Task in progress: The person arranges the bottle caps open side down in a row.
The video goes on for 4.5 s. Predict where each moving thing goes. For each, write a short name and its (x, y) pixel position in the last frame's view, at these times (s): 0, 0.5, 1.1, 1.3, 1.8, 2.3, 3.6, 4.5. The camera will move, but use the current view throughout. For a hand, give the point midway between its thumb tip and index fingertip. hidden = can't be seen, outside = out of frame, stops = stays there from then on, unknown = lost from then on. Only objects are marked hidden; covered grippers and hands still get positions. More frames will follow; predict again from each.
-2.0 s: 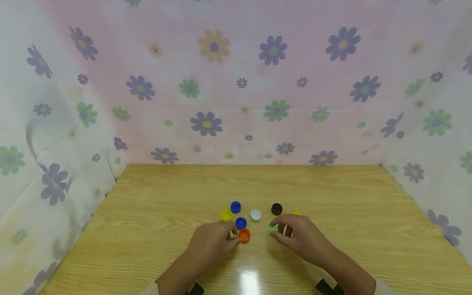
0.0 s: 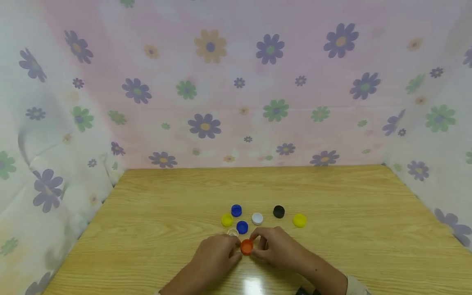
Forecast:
orange bottle cap: (247, 247) (248, 253) (248, 252) (250, 248) (250, 238) (250, 231) (248, 227) (249, 226)
left hand: (246, 253) (250, 257) (252, 257) (253, 252) (253, 241) (253, 235) (253, 230) (252, 229)
right hand: (252, 250) (250, 256) (251, 257) (252, 252) (252, 242) (253, 234) (255, 227) (255, 225)

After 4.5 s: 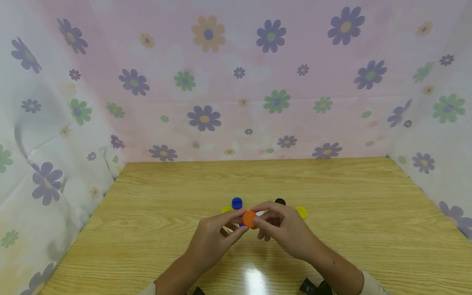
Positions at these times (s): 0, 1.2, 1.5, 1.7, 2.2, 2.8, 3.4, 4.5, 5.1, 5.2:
orange bottle cap: (249, 219) (239, 230) (227, 236) (224, 237) (225, 244) (226, 251) (226, 253) stops
left hand: (252, 222) (242, 236) (231, 242) (227, 244) (227, 250) (227, 256) (227, 258) (227, 259) (230, 235) (231, 232)
right hand: (255, 218) (241, 235) (230, 240) (228, 243) (230, 245) (230, 254) (232, 256) (232, 257) (239, 233) (239, 232)

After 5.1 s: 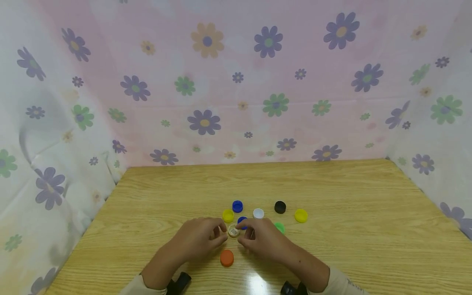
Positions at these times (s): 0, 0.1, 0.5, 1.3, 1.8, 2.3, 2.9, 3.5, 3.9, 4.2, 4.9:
cream bottle cap with printed top: (233, 231) (233, 231) (234, 231) (234, 234) (236, 234) (236, 232) (238, 220) (243, 225) (245, 232) (244, 235) (242, 245)
left hand: (231, 238) (232, 235) (233, 231) (237, 236) (239, 236) (240, 236) (242, 223) (248, 228) (249, 237) (248, 239) (248, 251)
right hand: (240, 236) (240, 235) (240, 235) (240, 238) (240, 240) (238, 238) (239, 223) (245, 226) (248, 233) (247, 237) (247, 250)

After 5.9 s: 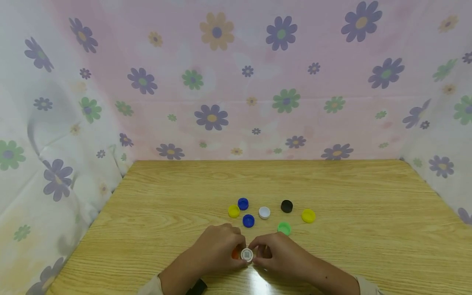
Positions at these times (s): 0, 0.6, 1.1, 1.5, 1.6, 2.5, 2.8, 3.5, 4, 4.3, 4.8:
yellow bottle cap: (234, 211) (234, 211) (234, 211) (234, 211) (234, 211) (233, 212) (232, 211) (236, 198) (237, 197) (238, 197) (241, 195)
left hand: (250, 261) (249, 260) (243, 235) (236, 214) (236, 213) (237, 214) (237, 212) (240, 202) (241, 200) (242, 199) (241, 196)
right hand: (253, 259) (254, 260) (254, 239) (246, 220) (245, 218) (242, 217) (241, 215) (245, 199) stops

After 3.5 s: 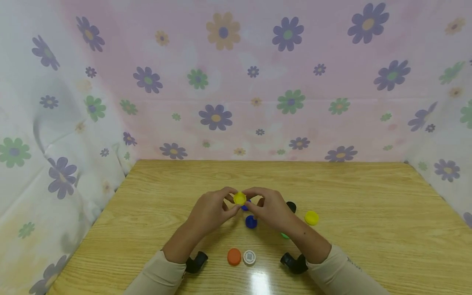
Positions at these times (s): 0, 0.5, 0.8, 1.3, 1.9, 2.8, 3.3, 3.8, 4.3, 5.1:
yellow bottle cap: (240, 198) (241, 198) (242, 198) (244, 196) (255, 204) (266, 219) (262, 228) (261, 243) (263, 253) (263, 258)
left hand: (244, 202) (244, 201) (245, 200) (245, 196) (256, 206) (270, 221) (266, 236) (264, 250) (265, 262) (264, 264)
right hand: (248, 200) (247, 199) (248, 199) (250, 198) (259, 202) (271, 220) (267, 231) (267, 247) (269, 259) (271, 263)

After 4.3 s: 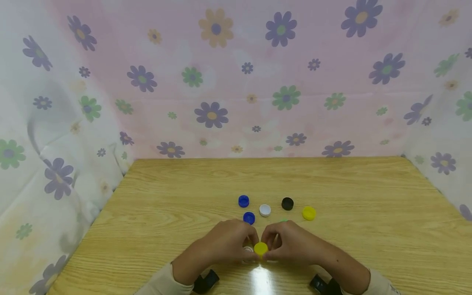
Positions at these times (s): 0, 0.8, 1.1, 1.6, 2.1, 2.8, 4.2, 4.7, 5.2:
left hand: (263, 257) (262, 260) (262, 260) (262, 259) (254, 223) (250, 218) (252, 223) (252, 222) (253, 217)
right hand: (267, 254) (268, 259) (267, 259) (267, 259) (266, 228) (256, 219) (256, 223) (255, 223) (255, 217)

